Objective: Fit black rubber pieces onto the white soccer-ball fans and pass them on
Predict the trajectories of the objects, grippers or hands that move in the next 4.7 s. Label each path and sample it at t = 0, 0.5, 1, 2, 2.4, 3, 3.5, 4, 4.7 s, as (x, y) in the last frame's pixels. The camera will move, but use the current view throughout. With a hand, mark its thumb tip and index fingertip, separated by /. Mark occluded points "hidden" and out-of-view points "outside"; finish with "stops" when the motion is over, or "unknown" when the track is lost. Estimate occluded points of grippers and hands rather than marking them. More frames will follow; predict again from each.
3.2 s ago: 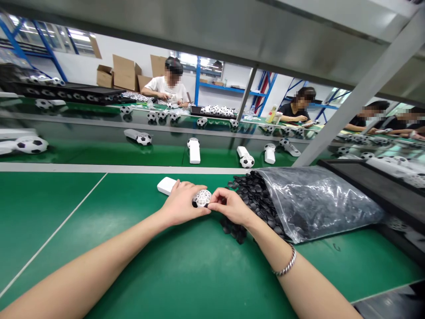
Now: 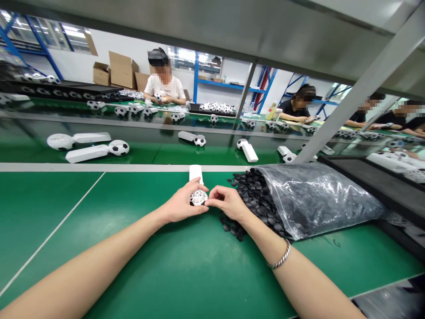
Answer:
left hand: (206, 209)/(208, 193) (204, 210)/(209, 194) (207, 207)/(209, 194) (206, 205)/(208, 193) (206, 212)/(208, 190) (198, 213)/(209, 194) (203, 214)/(209, 196) (203, 208)/(208, 195) (204, 210)/(202, 190)
right hand: (205, 203)/(210, 201) (207, 203)/(208, 205) (207, 204)/(211, 203) (205, 202)/(209, 201) (207, 206)/(207, 204) (213, 199)/(209, 197) (206, 206)/(201, 208) (204, 199)/(208, 199) (236, 194)/(234, 195)

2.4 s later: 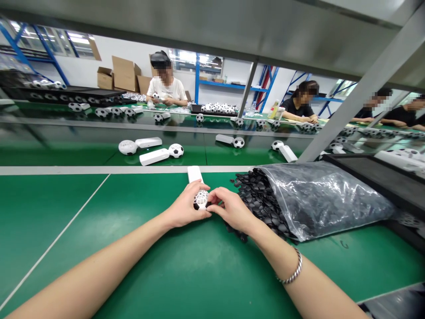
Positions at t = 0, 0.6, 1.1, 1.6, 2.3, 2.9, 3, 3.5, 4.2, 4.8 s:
white soccer-ball fan: (199, 191) (200, 194) (200, 193) (200, 193) (201, 191) (203, 194) (203, 194) (204, 192) (202, 179) (207, 149)
black rubber piece: hidden hidden hidden hidden (236, 196) (214, 195) (214, 195) (203, 204) (196, 190) hidden
left hand: (209, 213)/(211, 191) (201, 215)/(211, 195) (206, 215)/(212, 197) (206, 210)/(211, 196) (207, 211)/(205, 191) (197, 210)/(207, 192) (196, 210)/(207, 192) (203, 209)/(208, 192) (194, 191)/(195, 179) (210, 150)/(209, 140)
right hand: (210, 207)/(210, 205) (215, 200)/(211, 199) (209, 207)/(204, 209) (207, 200)/(211, 200) (239, 195)/(237, 195) (217, 196)/(212, 195) (217, 196)/(212, 193) (209, 201)/(203, 205) (223, 201)/(223, 198) unknown

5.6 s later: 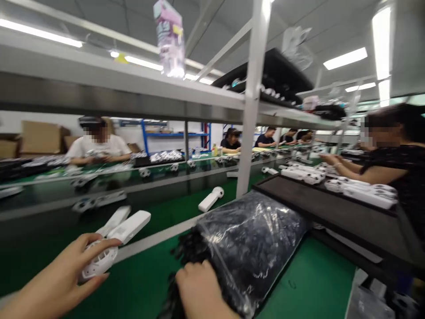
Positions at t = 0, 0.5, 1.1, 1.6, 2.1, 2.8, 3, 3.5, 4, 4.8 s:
white soccer-ball fan: (159, 233) outside (135, 301) (140, 304) (140, 303) (141, 301) (143, 308) (130, 300) (132, 296) (131, 295)
black rubber piece: hidden hidden (136, 304) (139, 307) outside outside outside outside outside outside
black rubber piece: hidden hidden hidden hidden hidden hidden hidden (153, 299) outside outside
right hand: (182, 280)/(179, 282) (168, 288)/(163, 290) (143, 301)/(140, 296) (143, 307)/(136, 303) outside outside/(132, 311) (133, 313)/(139, 298) (155, 302)/(149, 297) outside outside

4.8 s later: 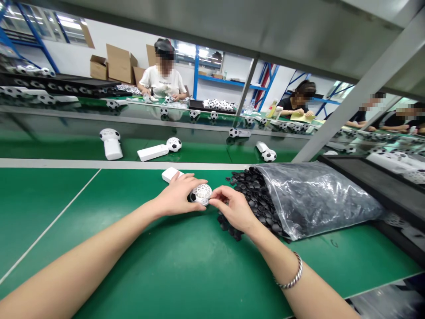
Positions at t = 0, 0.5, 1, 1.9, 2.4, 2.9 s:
black rubber piece: hidden hidden (219, 209) (209, 206) stops
left hand: (205, 210)/(208, 184) (206, 206)/(207, 185) (207, 207)/(206, 185) (200, 213)/(211, 195) (207, 211)/(212, 197) (207, 211)/(213, 198)
right hand: (212, 200)/(212, 200) (207, 201)/(210, 202) (217, 209)/(220, 205) (212, 205)/(209, 206) (207, 206)/(214, 204) (207, 205)/(215, 200)

